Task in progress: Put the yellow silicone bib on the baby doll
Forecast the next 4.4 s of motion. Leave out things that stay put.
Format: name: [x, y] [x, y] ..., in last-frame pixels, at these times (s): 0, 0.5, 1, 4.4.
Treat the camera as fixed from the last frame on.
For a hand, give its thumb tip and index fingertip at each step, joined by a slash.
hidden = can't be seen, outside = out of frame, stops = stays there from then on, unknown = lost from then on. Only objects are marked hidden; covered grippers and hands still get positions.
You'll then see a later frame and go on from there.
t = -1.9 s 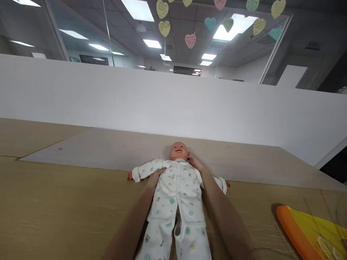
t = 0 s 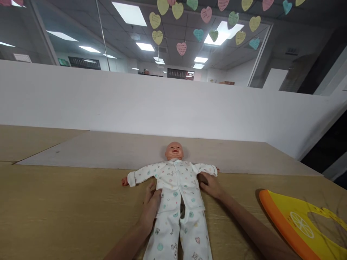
left hand: [161, 189]/[155, 182] [164, 182]/[159, 174] [160, 203]/[158, 186] [144, 178]/[143, 181]
right hand: [202, 184]/[197, 176] [192, 185]/[188, 176] [196, 205]/[193, 190] [201, 176]/[200, 178]

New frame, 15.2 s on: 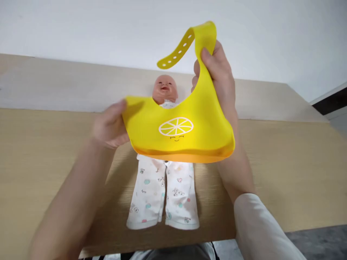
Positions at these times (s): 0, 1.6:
yellow silicone bib: [178, 129] [167, 122]
left hand: [131, 92]/[153, 105] [154, 91]/[156, 97]
right hand: [199, 49]/[205, 49] [179, 98]/[180, 99]

